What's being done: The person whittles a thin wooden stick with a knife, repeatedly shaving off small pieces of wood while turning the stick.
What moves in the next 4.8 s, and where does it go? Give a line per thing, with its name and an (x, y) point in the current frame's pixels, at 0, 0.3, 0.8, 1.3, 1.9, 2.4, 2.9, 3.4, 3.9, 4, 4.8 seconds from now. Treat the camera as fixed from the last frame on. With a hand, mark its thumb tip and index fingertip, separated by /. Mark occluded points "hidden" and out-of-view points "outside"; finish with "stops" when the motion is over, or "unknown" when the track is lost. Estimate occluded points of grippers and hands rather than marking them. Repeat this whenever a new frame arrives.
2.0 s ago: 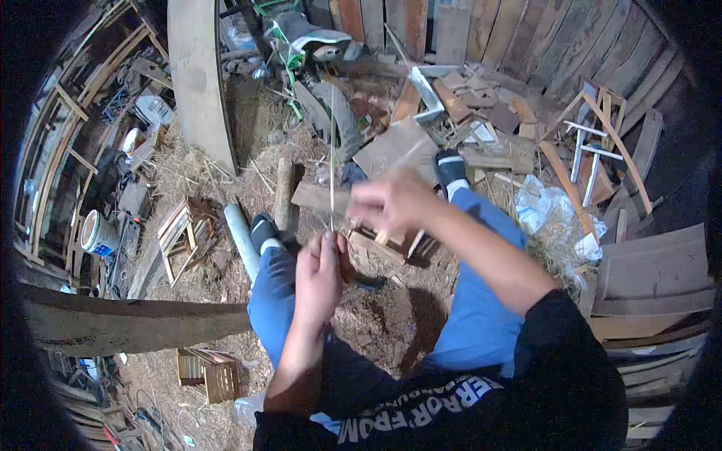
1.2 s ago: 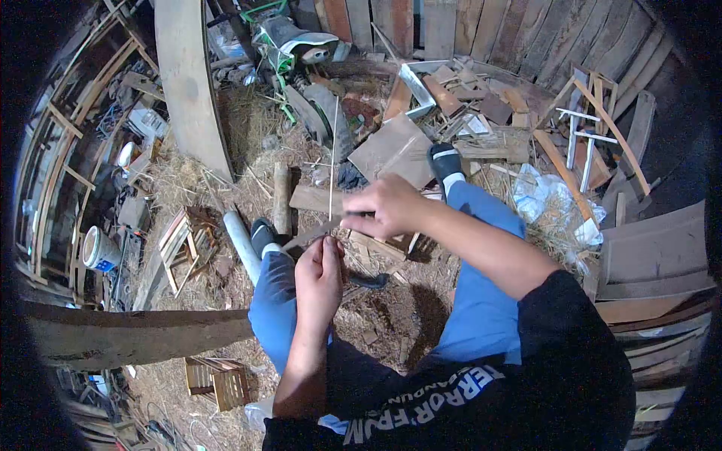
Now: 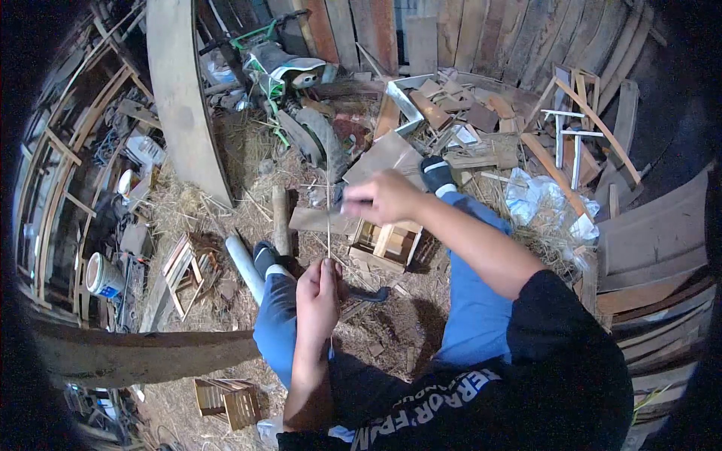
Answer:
thin wooden stick: (328, 203) (332, 189) (369, 222) (279, 404) (537, 319) (477, 312) (296, 39) (256, 112) (265, 142) (264, 151) (274, 147)
knife with dark handle: (338, 207) (384, 120) (419, 154) (380, 400) (595, 175) (534, 226) (324, 157) (279, 159) (301, 176) (296, 181) (299, 202)
left hand: (325, 257)/(338, 275) (328, 262)/(341, 279) (358, 332)/(365, 338) (338, 445)/(354, 428) (241, 438)/(219, 430) (353, 378)/(347, 349) (277, 217)/(289, 218) (264, 235)/(265, 222) (265, 249)/(265, 247) (259, 247)/(260, 246) (268, 259)/(269, 255)
right hand: (345, 201)/(354, 196) (386, 129)/(387, 150) (381, 205)/(381, 198) (318, 414)/(306, 387) (551, 272)/(498, 263) (528, 293)/(511, 276) (343, 179)/(344, 148) (288, 169)/(290, 151) (309, 182)/(312, 174) (307, 186)/(311, 177) (309, 208)/(314, 197)

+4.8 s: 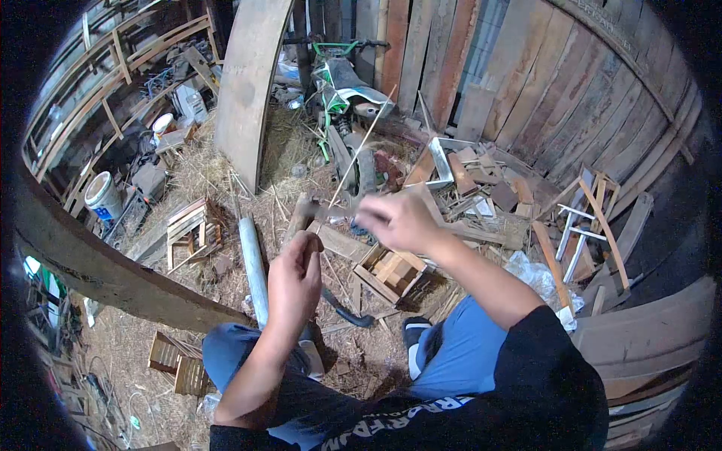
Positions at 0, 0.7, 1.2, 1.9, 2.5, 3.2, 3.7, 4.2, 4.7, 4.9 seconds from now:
thin wooden stick: (353, 163) (356, 181) (361, 195) (382, 192) (354, 175) (349, 177) (350, 196) (354, 201) (378, 210) (376, 211)
knife with dark handle: (353, 213) (373, 185) (385, 181) (400, 165) (345, 231) (348, 223) (366, 194) (391, 167) (411, 161) (406, 165)
left hand: (313, 247)/(314, 245) (320, 257)/(322, 255) (326, 259)/(324, 262) (351, 259)/(352, 267) (335, 243)/(341, 252) (326, 253)/(331, 253) (328, 260)/(333, 264) (331, 264)/(337, 269) (353, 265)/(359, 273) (355, 258)/(362, 268)
right hand: (360, 221)/(365, 214) (370, 197)/(380, 195) (384, 184)/(389, 187) (387, 174)/(384, 182) (352, 232)/(360, 223) (352, 226)/(368, 220) (365, 197)/(377, 202) (389, 165)/(396, 176) (398, 169)/(392, 179) (393, 173)/(388, 185)

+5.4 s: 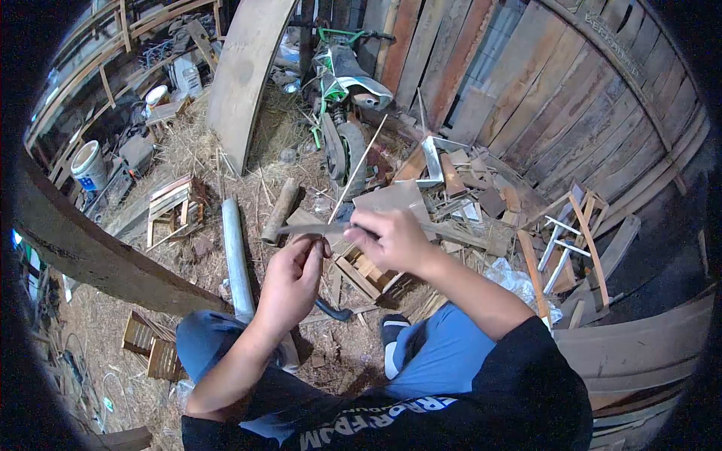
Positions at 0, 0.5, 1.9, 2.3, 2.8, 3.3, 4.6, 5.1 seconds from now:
thin wooden stick: (352, 178) (355, 185) (347, 197) (357, 191) (393, 186) (397, 193) (353, 196) (352, 199)
knife with dark handle: (344, 228) (336, 240) (357, 198) (361, 214) (443, 136) (441, 150) (346, 215) (345, 217)
left hand: (319, 242)/(325, 249) (315, 253)/(319, 264) (320, 258)/(327, 268) (322, 257)/(327, 269) (345, 252)/(350, 267) (352, 247)/(358, 253) (319, 250)/(322, 264) (318, 255)/(319, 267)
right hand: (348, 228)/(359, 226) (346, 240)/(356, 238) (361, 200)/(374, 206) (365, 215)/(375, 215) (429, 145)/(425, 155) (426, 165)/(417, 168) (364, 224)/(362, 225) (358, 230)/(358, 239)

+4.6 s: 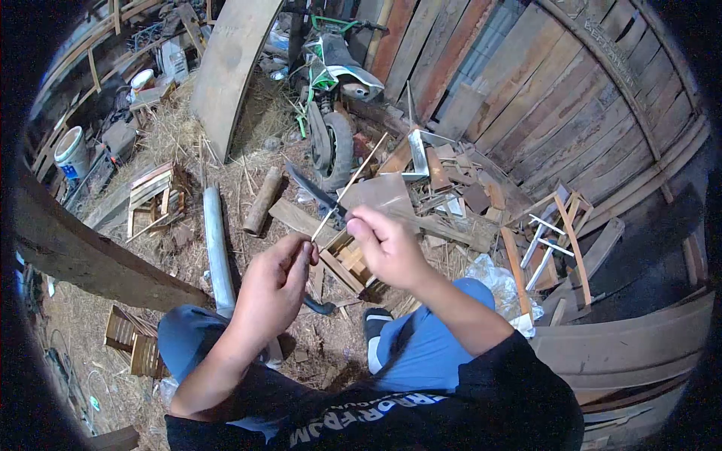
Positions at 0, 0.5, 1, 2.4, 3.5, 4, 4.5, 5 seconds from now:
thin wooden stick: (346, 189) (346, 192) (346, 194) (346, 199) (332, 215) (346, 176) (367, 154) (358, 149)
knife with dark handle: (337, 209) (336, 211) (333, 220) (347, 205) (388, 194) (419, 166) (354, 212) (342, 222)
left hand: (309, 246)/(312, 261) (308, 251)/(309, 264) (310, 248)/(312, 260) (314, 254)/(318, 264) (253, 210)/(253, 190) (301, 238)/(295, 240) (309, 237)/(316, 245) (310, 239)/(318, 250)
right hand: (356, 219)/(353, 220) (349, 226)/(349, 234) (345, 233)/(345, 232) (353, 223)/(352, 225) (376, 226)/(386, 221) (425, 181)/(430, 169) (365, 219)/(364, 210) (352, 232)/(354, 217)

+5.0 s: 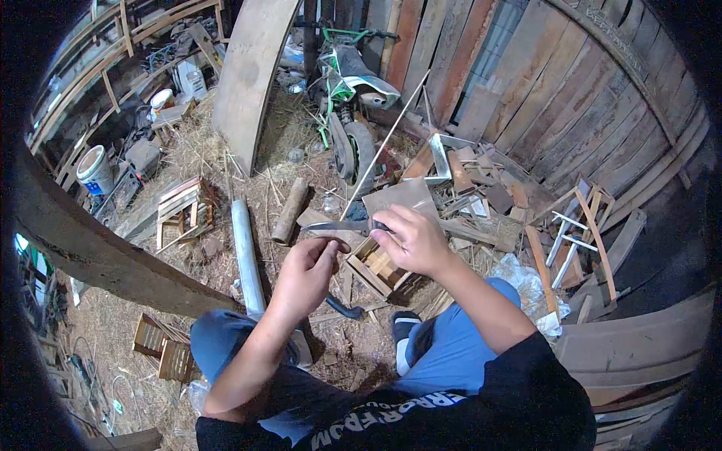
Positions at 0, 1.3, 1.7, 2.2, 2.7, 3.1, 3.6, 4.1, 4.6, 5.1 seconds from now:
thin wooden stick: (377, 157) (388, 179) (381, 189) (382, 193) (370, 173) (387, 171) (381, 174) (387, 185) (414, 195) (425, 195)
knife with dark handle: (367, 225) (376, 226) (424, 175) (409, 195) (424, 188) (381, 216) (395, 193) (380, 225) (451, 167) (460, 163)
left hand: (337, 242)/(345, 252) (337, 259)/(333, 259) (335, 268)/(332, 269) (332, 270)/(329, 270) (328, 257)/(331, 258) (338, 259)/(342, 258) (341, 258)/(345, 261) (339, 265)/(346, 265) (358, 270)/(361, 278) (365, 267)/(369, 276)
right hand: (376, 234)/(377, 220) (385, 231)/(388, 222) (425, 179)/(428, 181) (417, 195)/(419, 191) (421, 193)/(425, 190) (385, 225)/(390, 216) (391, 210)/(400, 207) (391, 225)/(397, 220) (441, 171)/(434, 185) (442, 177)/(435, 181)

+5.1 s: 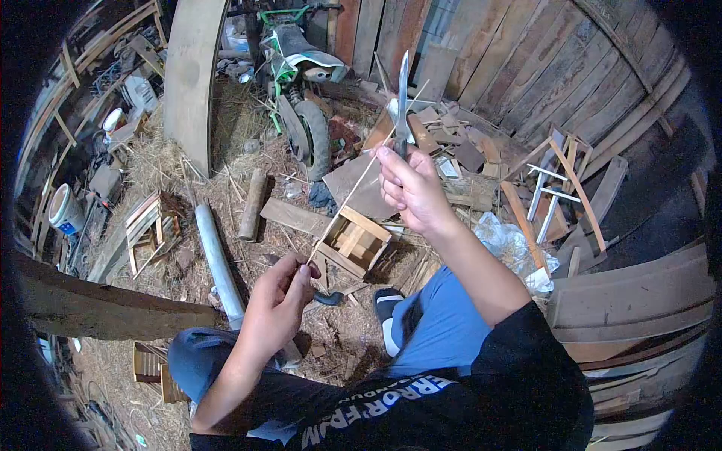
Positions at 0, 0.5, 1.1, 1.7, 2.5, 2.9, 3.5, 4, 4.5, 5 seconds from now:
thin wooden stick: (363, 176) (358, 178) (331, 170) (334, 178) (325, 173) (327, 181) (340, 192) (335, 181) (352, 200) (366, 186)
knife with dark handle: (402, 130) (398, 131) (317, 233) (317, 249) (325, 224) (352, 181) (388, 155) (422, 125) (410, 133) (409, 137)
left hand: (309, 269)/(316, 277) (306, 272)/(311, 279) (292, 267)/(299, 280) (292, 273)/(300, 285) (287, 277)/(294, 287) (284, 289)/(294, 279) (283, 297)/(290, 299) (278, 303)/(288, 295) (297, 294)/(301, 296) (313, 271)/(315, 275)
right hand: (382, 150)/(375, 156) (380, 152)/(368, 159) (328, 234)/(333, 230) (323, 252)/(336, 245) (333, 226)/(343, 221) (352, 188)/(365, 185) (384, 157)/(396, 157) (423, 126)/(415, 139) (394, 143)/(381, 152) (387, 152)/(378, 164)

